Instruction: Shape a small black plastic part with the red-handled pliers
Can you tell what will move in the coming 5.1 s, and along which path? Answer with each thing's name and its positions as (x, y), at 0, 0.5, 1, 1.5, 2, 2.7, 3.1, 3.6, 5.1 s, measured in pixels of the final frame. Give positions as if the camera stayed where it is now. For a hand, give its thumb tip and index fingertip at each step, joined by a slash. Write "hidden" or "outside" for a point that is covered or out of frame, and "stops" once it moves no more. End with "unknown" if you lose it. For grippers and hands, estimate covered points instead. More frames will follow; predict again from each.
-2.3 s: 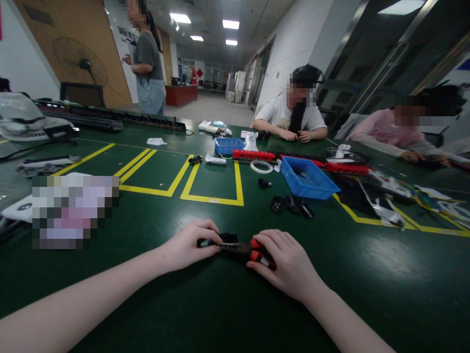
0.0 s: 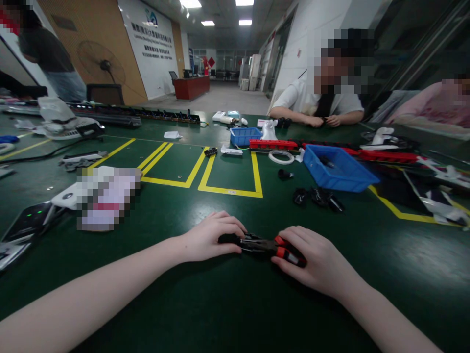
right hand: (277, 255)/(276, 243) (278, 254)/(278, 243) (279, 253)/(280, 239) (273, 255)/(275, 239) (277, 253)/(278, 239) (278, 254)/(279, 240) (275, 255)/(276, 242) (278, 253)/(278, 236) (286, 242)/(278, 238)

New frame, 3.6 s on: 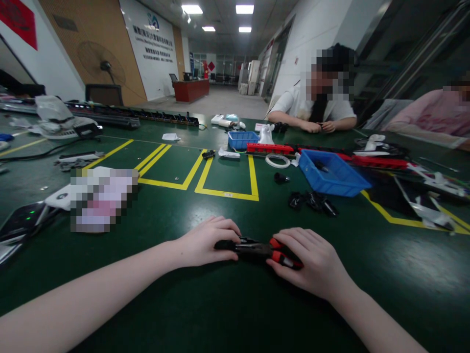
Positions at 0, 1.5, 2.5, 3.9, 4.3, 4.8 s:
red-handled pliers: (269, 251) (268, 250) (272, 251) (269, 253) (272, 252) (278, 248)
right hand: (273, 256)/(273, 239) (280, 245)/(272, 241) (286, 246)/(276, 244) (270, 260)/(272, 251) (275, 260)/(277, 252) (279, 254)/(281, 240)

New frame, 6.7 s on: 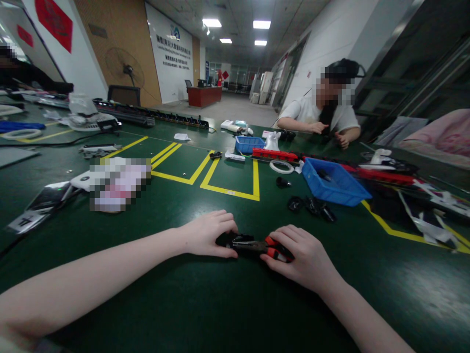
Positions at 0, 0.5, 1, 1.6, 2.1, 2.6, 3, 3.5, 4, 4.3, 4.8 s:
small black plastic part: (236, 239) (234, 241) (231, 242) (230, 245) stops

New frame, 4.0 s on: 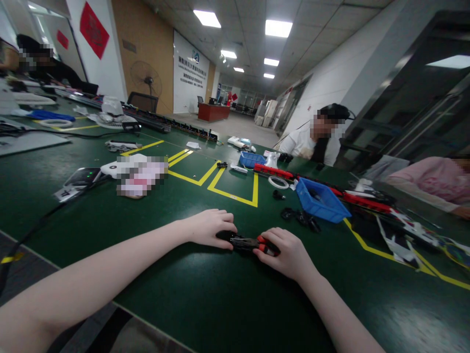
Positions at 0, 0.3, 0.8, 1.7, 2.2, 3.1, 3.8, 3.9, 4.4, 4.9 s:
right hand: (257, 248)/(260, 242) (256, 248)/(260, 242) (258, 248)/(260, 240) (261, 245)/(263, 237) (257, 246)/(259, 238) (256, 247)/(260, 241) (258, 246)/(262, 237) (258, 246)/(261, 235) (256, 244)/(263, 231) (260, 244)/(262, 230)

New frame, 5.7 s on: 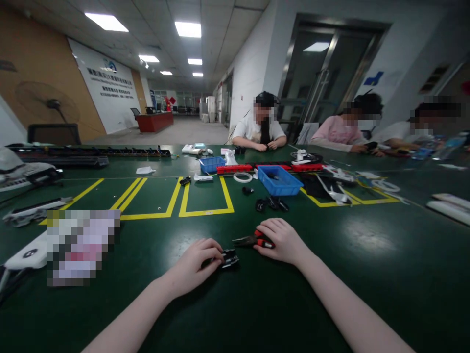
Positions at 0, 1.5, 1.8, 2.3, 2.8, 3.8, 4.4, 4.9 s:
red-handled pliers: (254, 240) (248, 254) (248, 254) (248, 254) (250, 253) stops
left hand: (221, 260)/(225, 265) (225, 273)/(224, 263) stops
right hand: (258, 244)/(257, 232) (250, 257)/(250, 243) (250, 257)/(250, 244) (250, 258)/(251, 245) (253, 256)/(253, 245) stops

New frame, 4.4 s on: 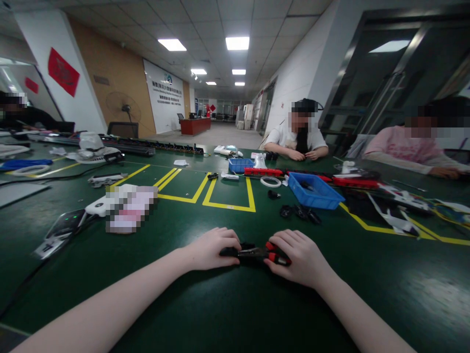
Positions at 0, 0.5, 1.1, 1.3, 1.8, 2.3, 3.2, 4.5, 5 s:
red-handled pliers: (265, 253) (267, 252) (263, 254) (263, 254) (262, 252) (262, 252) (262, 252) (270, 249) (272, 236)
left hand: (238, 264)/(239, 254) (237, 264)/(239, 255) (237, 263)/(239, 255) (237, 264)/(239, 255) (238, 262)/(239, 253) (238, 262)/(239, 253) (237, 257)/(240, 253) (237, 252)/(239, 255) (239, 249)/(242, 252)
right hand: (268, 257)/(269, 244) (269, 255)/(271, 244) (265, 258)/(268, 246) (264, 257)/(267, 243) (262, 256)/(265, 245) (264, 256)/(266, 244) (264, 257)/(265, 243) (271, 254)/(272, 241) (274, 239)/(275, 229)

